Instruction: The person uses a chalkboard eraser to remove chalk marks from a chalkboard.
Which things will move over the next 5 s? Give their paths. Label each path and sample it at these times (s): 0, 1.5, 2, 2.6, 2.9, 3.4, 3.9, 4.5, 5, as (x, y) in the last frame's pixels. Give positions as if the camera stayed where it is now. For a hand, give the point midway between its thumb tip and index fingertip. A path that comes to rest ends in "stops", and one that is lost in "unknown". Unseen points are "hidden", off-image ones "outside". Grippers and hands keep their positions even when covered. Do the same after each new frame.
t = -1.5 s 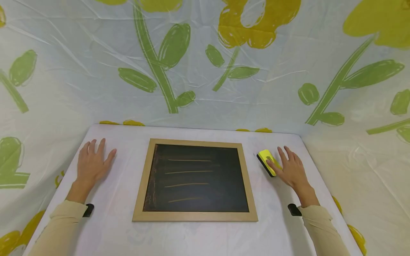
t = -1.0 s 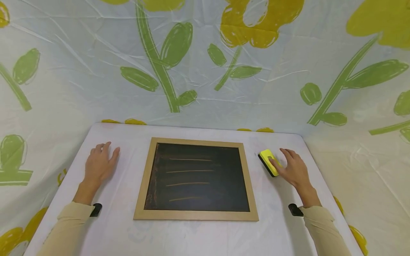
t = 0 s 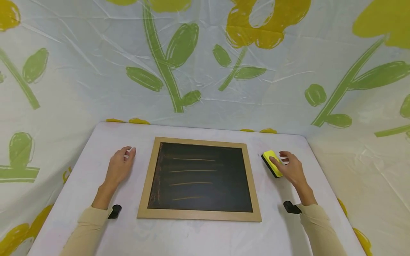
yellow chalkboard eraser: (274, 164) (272, 163) (272, 159) (267, 157) (263, 153) (255, 152) (245, 153) (234, 156) (228, 160)
left hand: (138, 149) (158, 157) stops
right hand: (282, 156) (278, 160) (277, 158) (273, 155) (269, 153) (262, 152) (251, 154) (239, 157) (232, 161)

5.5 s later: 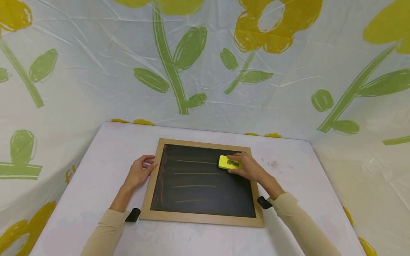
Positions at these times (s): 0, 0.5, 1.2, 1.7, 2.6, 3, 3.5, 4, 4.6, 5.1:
yellow chalkboard eraser: (231, 163) (225, 162) (218, 161) (210, 161) (195, 160) (189, 159) (183, 158) (187, 159) (201, 160) (212, 161)
right hand: (234, 164) (229, 163) (221, 162) (214, 162) (200, 161) (194, 161) (188, 160) (192, 160) (206, 161) (217, 163)

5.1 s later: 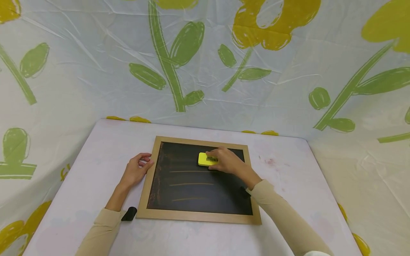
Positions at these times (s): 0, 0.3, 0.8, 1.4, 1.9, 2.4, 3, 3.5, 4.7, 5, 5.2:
yellow chalkboard eraser: (209, 159) (216, 160) (225, 161) (232, 167) (234, 172) (229, 172) (218, 170) (211, 170) (190, 169) (185, 170) (182, 170)
right hand: (214, 161) (220, 161) (230, 163) (237, 169) (238, 174) (232, 174) (222, 172) (215, 171) (194, 171) (189, 171) (186, 171)

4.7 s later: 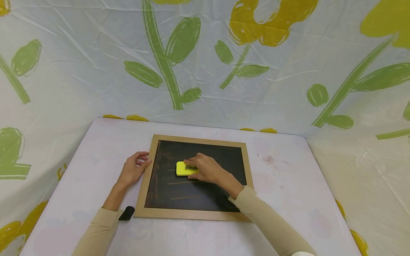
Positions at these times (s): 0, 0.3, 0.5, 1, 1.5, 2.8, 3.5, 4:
yellow chalkboard eraser: (188, 169) (183, 169) (180, 169) (174, 169) (182, 169) (219, 170) (225, 174) (228, 180)
right hand: (192, 170) (187, 170) (184, 171) (178, 171) (186, 171) (223, 172) (229, 176) (232, 183)

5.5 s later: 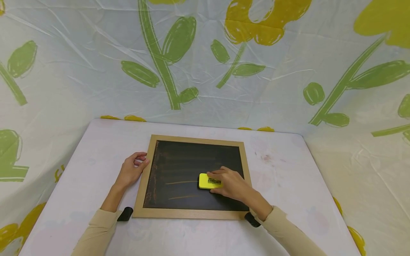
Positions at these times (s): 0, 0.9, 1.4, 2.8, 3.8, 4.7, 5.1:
yellow chalkboard eraser: (211, 181) (193, 181) (181, 183) (192, 183) (218, 182) (221, 188) (221, 195)
right hand: (215, 183) (196, 183) (185, 184) (196, 184) (222, 184) (225, 190) (226, 197)

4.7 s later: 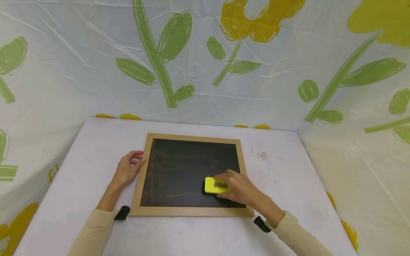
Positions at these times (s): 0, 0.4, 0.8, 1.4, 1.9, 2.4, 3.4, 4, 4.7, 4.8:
yellow chalkboard eraser: (218, 186) (218, 192) (217, 194) (208, 194) (202, 193) (193, 194) (171, 195) (176, 187) (202, 190) (205, 190)
right hand: (222, 188) (223, 194) (222, 196) (212, 196) (206, 196) (197, 196) (176, 198) (181, 190) (206, 192) (209, 192)

